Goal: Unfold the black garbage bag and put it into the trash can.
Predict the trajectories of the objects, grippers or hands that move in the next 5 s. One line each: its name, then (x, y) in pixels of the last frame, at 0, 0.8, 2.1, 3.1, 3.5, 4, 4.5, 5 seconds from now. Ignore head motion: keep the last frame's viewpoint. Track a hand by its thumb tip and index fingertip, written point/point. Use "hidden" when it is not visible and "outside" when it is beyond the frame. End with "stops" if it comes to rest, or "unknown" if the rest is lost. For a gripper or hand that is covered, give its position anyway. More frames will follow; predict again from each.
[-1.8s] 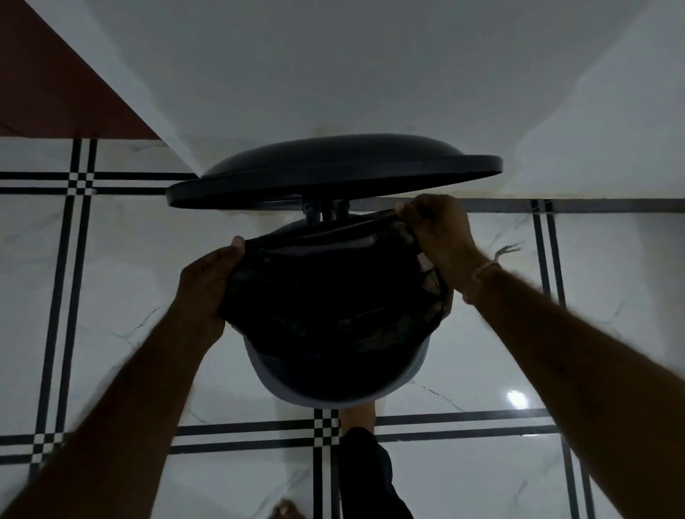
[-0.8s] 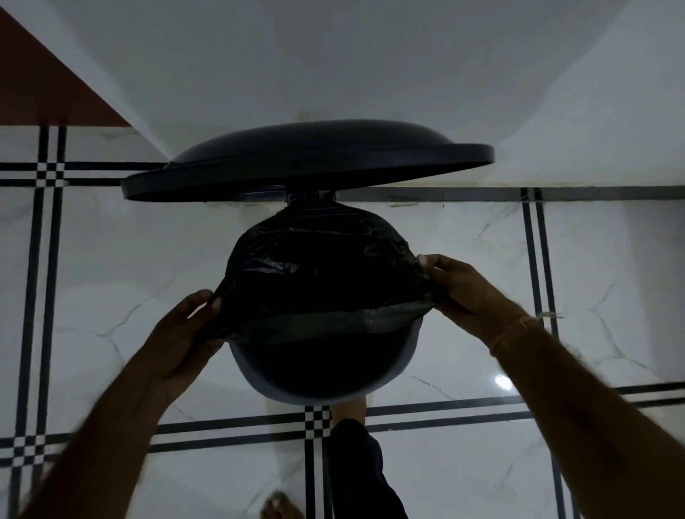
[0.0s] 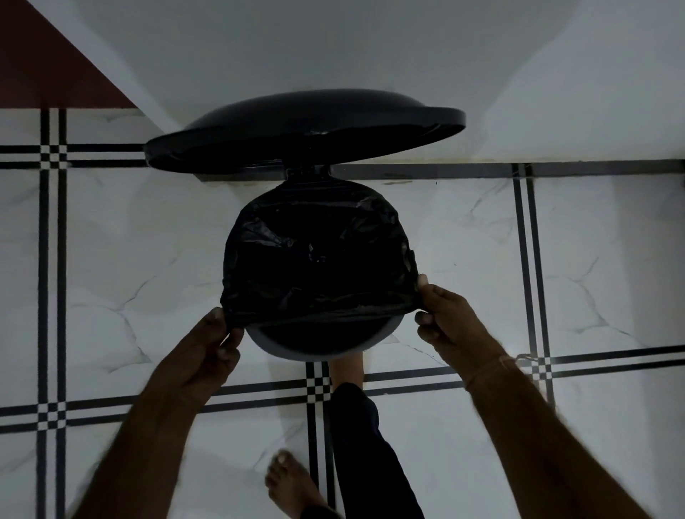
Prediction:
black garbage bag: (319, 255) (318, 265) stops
left hand: (231, 316)/(230, 309) (251, 339)/(251, 335) (283, 350)/(289, 359) (287, 358)/(283, 349) (235, 319)/(250, 324) (248, 321)/(253, 321) (238, 322)/(240, 318) (255, 319)/(255, 313)
right hand: (417, 277)/(413, 294) (405, 318)/(390, 318) (377, 346)/(361, 349) (376, 339)/(364, 334) (366, 338)/(361, 328) (366, 338)/(366, 330) (393, 318)/(389, 323) (391, 317)/(388, 315)

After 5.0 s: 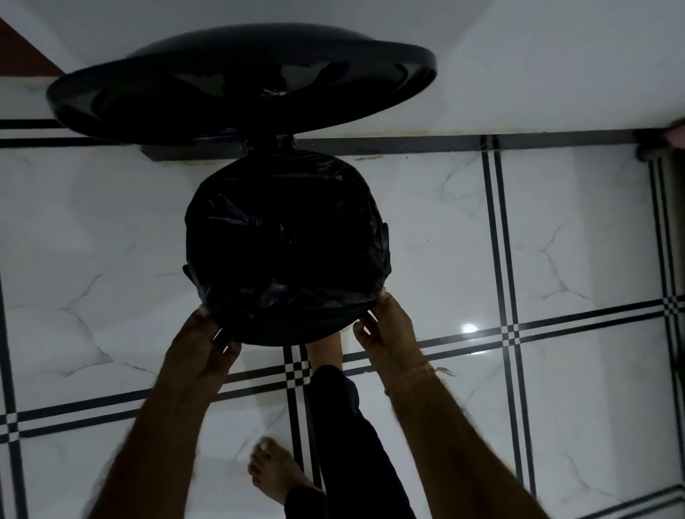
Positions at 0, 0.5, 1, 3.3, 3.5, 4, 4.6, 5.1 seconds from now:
left hand: (224, 307)/(223, 300) (219, 305)/(226, 302) (229, 311)/(235, 313) (200, 293)/(229, 282) (236, 316)/(241, 305) (229, 319)/(247, 313) (195, 293)/(220, 291) (196, 194)/(201, 203)
right hand: (368, 295)/(365, 293) (375, 263)/(367, 266) (369, 286)/(370, 285) (292, 244)/(295, 242) (359, 255)/(357, 237) (375, 278)/(363, 275) (393, 255)/(374, 268) (352, 151)/(349, 182)

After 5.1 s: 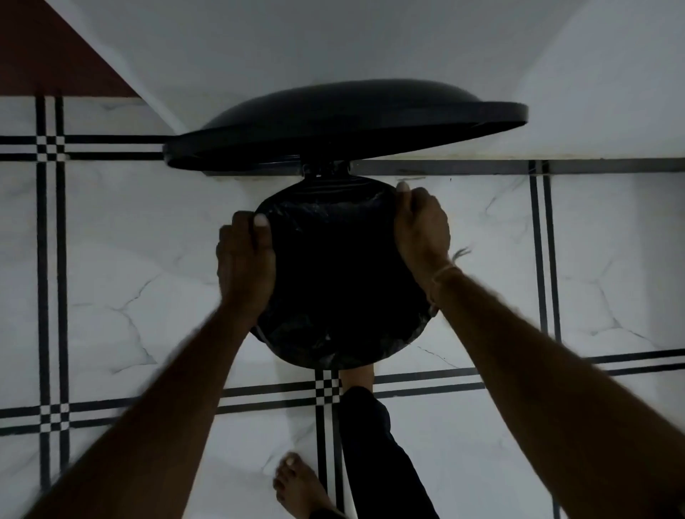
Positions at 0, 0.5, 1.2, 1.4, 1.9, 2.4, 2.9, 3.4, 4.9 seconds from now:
black trash can lid: (346, 125) (346, 125) (346, 125) (346, 125) (346, 125) (346, 125) (346, 125) (346, 125) (345, 274)
left hand: (254, 217)/(256, 224) (286, 179)/(277, 205) (238, 251)/(256, 262) (237, 295)/(263, 300) (260, 311)/(272, 311) (246, 305)/(266, 298) (265, 340)/(286, 332) (298, 349)/(305, 335) (329, 342)/(261, 303)
right hand: (407, 181)/(399, 209) (371, 171)/(375, 200) (427, 206)/(419, 240) (443, 277)/(425, 295) (448, 291)/(443, 295) (293, 284)/(304, 286) (434, 300)/(434, 297) (410, 327)/(398, 322) (401, 316)/(428, 260)

